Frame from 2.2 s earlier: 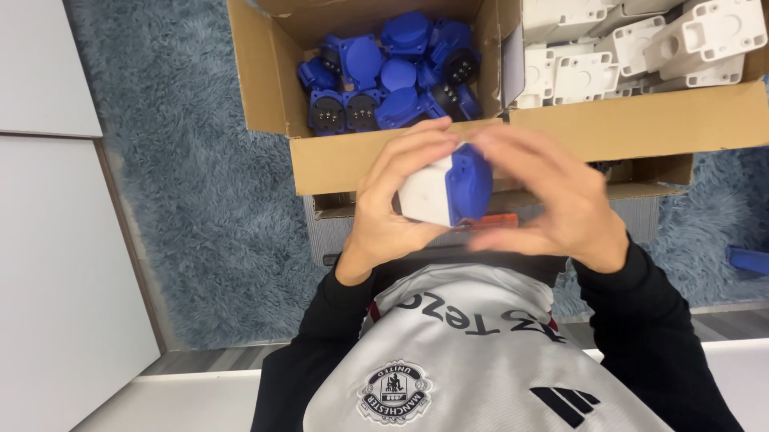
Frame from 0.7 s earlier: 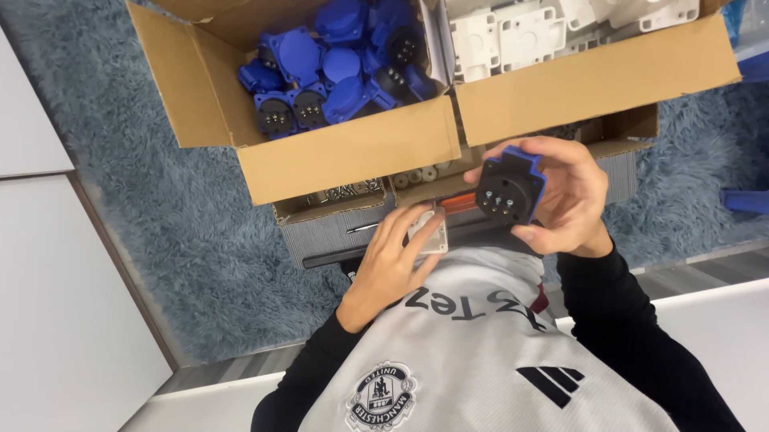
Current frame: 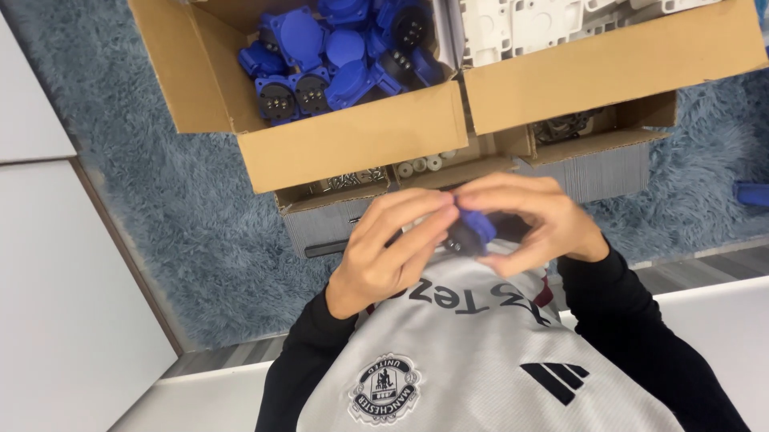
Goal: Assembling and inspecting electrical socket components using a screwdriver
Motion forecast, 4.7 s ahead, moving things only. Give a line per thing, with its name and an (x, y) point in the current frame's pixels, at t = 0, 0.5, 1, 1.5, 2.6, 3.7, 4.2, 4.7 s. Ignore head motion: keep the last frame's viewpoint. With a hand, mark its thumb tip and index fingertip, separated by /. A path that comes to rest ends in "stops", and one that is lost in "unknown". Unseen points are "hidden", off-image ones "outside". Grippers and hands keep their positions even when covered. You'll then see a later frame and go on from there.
blue socket with flip lid and black terminal block: (469, 232) (483, 243) (636, 212) (634, 223) (368, 246) (343, 238) (360, 252) (368, 194)
white plastic socket housing: (417, 223) (417, 223) (417, 223) (417, 223) (402, 224) (394, 229) stops
orange-handled screwdriver: (455, 199) (455, 199) (455, 199) (455, 199) (455, 199) (493, 214) (536, 222) (531, 193)
thin black rubber gasket: hidden (464, 246) (526, 204) (583, 134) hidden hidden hidden hidden
left hand: (447, 232)/(461, 220) (456, 237)/(465, 245) (478, 208)/(486, 205) (559, 183)/(544, 171) (408, 255)/(379, 209) (375, 242)/(354, 211) (401, 271)/(372, 227) (400, 210)/(378, 169)
right hand: (477, 258)/(466, 201) (478, 279)/(484, 218) (611, 254)/(674, 181) (607, 264)/(673, 195) (424, 239)/(419, 212) (496, 217)/(471, 212) (523, 230)/(500, 209) (520, 191)/(492, 190)

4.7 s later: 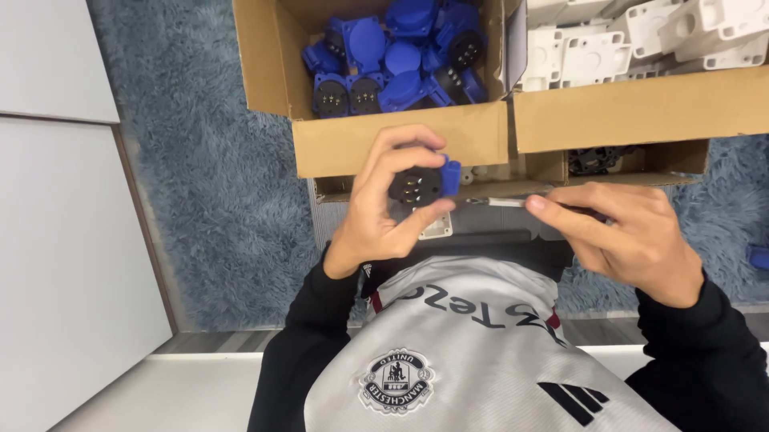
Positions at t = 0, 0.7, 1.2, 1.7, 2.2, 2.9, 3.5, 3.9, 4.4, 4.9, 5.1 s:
blue socket with flip lid and black terminal block: (423, 182) (452, 174) (444, 161) (444, 160) (452, 175) (444, 159) (437, 157) (350, 124) (382, 145) (444, 139) (473, 158)
orange-handled screwdriver: (571, 206) (592, 182) (575, 178) (567, 178) (550, 207) (572, 179) (555, 188) (547, 240) (541, 206) (547, 212) (547, 212)
left hand: (450, 201)/(436, 160) (466, 176)/(470, 153) (452, 157)/(461, 135) (454, 162)/(460, 136) (449, 177)/(469, 163) (440, 164)/(460, 131) (438, 166)/(455, 132) (381, 154)/(353, 99) (354, 165)/(394, 117) (416, 124)/(473, 98) (446, 135)/(502, 117)
right hand: (558, 204)/(533, 199) (546, 179)/(519, 174) (563, 160)/(517, 165) (553, 163)/(507, 170) (527, 204)/(499, 188) (533, 169)/(501, 169) (549, 176)/(498, 177) (523, 247)/(510, 232) (517, 209)/(503, 209) (504, 235)/(510, 223) (473, 211)/(512, 157)

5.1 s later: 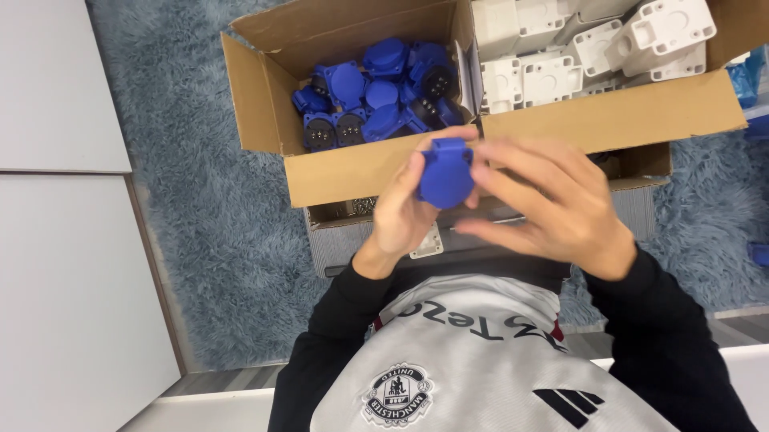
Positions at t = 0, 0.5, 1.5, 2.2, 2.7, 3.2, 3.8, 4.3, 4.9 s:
blue socket with flip lid and black terminal block: (446, 174) (456, 185) (445, 180) (453, 161) (464, 166) (458, 162) (452, 161) (323, 154) (267, 129)
left hand: (418, 155)/(469, 136) (409, 161)/(469, 156) (417, 181)/(454, 136) (479, 218)/(444, 119) (471, 204)/(449, 145) (457, 198)/(442, 140) (447, 196)/(438, 125) (350, 154)/(301, 147) (300, 128)/(255, 131)
right hand: (453, 222)/(478, 169) (474, 211)/(470, 163) (436, 209)/(445, 163) (470, 175)/(470, 146) (478, 181)/(481, 130) (480, 201)/(477, 143) (468, 176)/(463, 180) (422, 271)/(412, 268) (409, 262)/(404, 228)

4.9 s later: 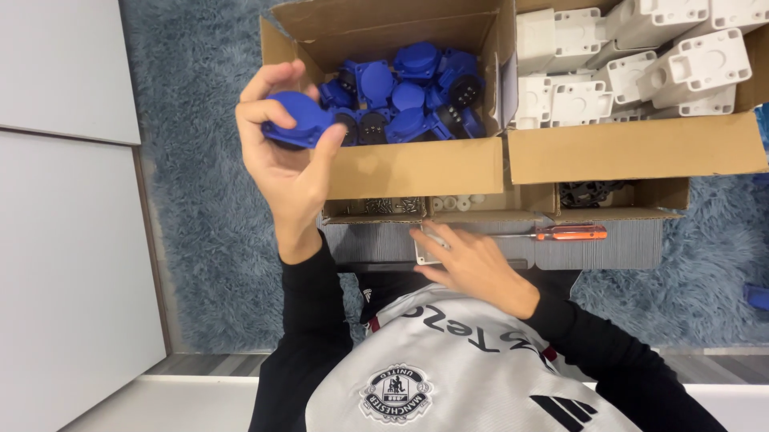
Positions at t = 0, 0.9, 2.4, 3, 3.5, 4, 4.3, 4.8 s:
blue socket with flip lid and black terminal block: (297, 120) (341, 87) stops
white plastic socket housing: (431, 245) (470, 225) (557, 220) (488, 230) (448, 207) (457, 207) (476, 205) (508, 203)
left hand: (337, 123)/(292, 122) (440, 248)/(447, 172) (504, 259)/(506, 212) (451, 240)/(460, 190) (404, 204)/(451, 180) (470, 245)/(428, 162) (484, 246)/(454, 172) (498, 230)/(484, 196)
right hand: (417, 267)/(416, 232) (466, 267)/(466, 255) (509, 259)/(552, 233) (465, 264)/(503, 202) (446, 255)/(481, 186) (477, 242)/(498, 192) (479, 236)/(516, 181) (520, 228)/(504, 164)

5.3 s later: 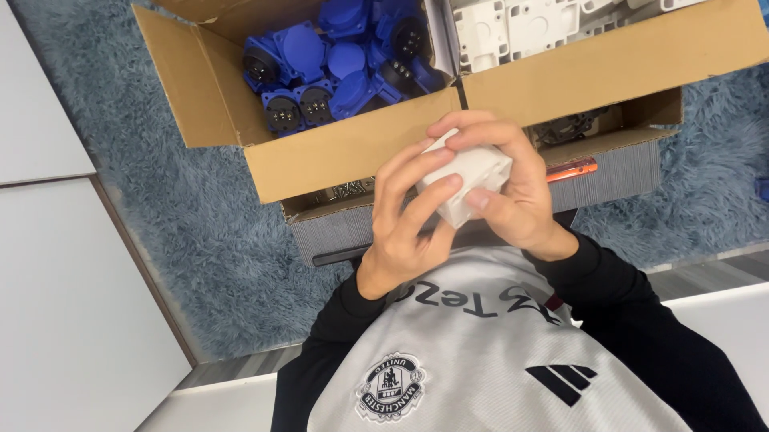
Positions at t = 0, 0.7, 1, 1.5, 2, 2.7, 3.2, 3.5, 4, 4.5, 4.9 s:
left hand: (453, 192)/(454, 179) (452, 194)/(458, 183) (454, 195)/(457, 182) (455, 196)/(457, 181) (455, 194)/(457, 182) (455, 196)/(459, 186) (450, 196)/(459, 187) (453, 197)/(459, 189) (465, 205)/(453, 187) stops
right hand: (471, 191)/(455, 144) (475, 198)/(458, 174) (473, 199)/(456, 172) (472, 197)/(454, 173) (471, 197)/(454, 174) (472, 199)/(456, 178) (469, 202)/(455, 179) (469, 204)/(456, 181) (488, 193)/(451, 180) stops

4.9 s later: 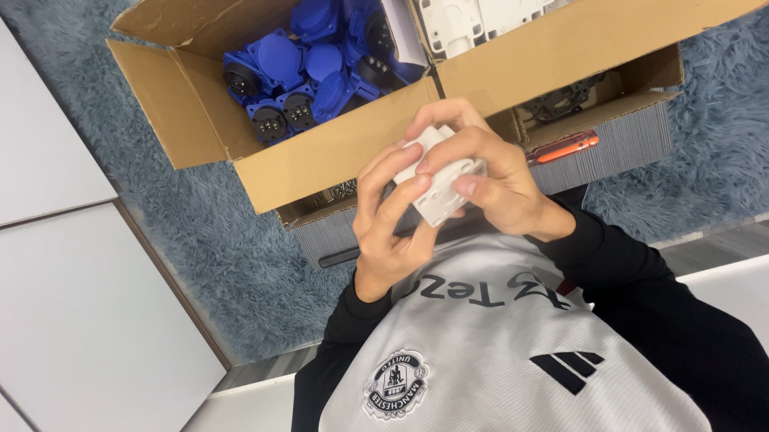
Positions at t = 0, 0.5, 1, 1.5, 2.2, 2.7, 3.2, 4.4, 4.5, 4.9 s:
white plastic socket housing: (439, 175) (438, 174) (437, 174) (438, 175) (441, 174) (478, 69) hidden outside stops
left hand: (446, 192)/(424, 178) (446, 193)/(424, 178) (444, 191)/(424, 178) (440, 192)/(422, 178) (440, 189)/(422, 167) (467, 208)/(433, 191) (532, 272)/(536, 263) (576, 265)/(585, 261) (573, 261)/(581, 258) (561, 257)/(572, 253)
right hand: (462, 181)/(423, 170) (461, 180)/(421, 171) (460, 179)/(420, 170) (459, 181)/(420, 169) (452, 193)/(420, 152) (465, 103)/(478, 11) unknown

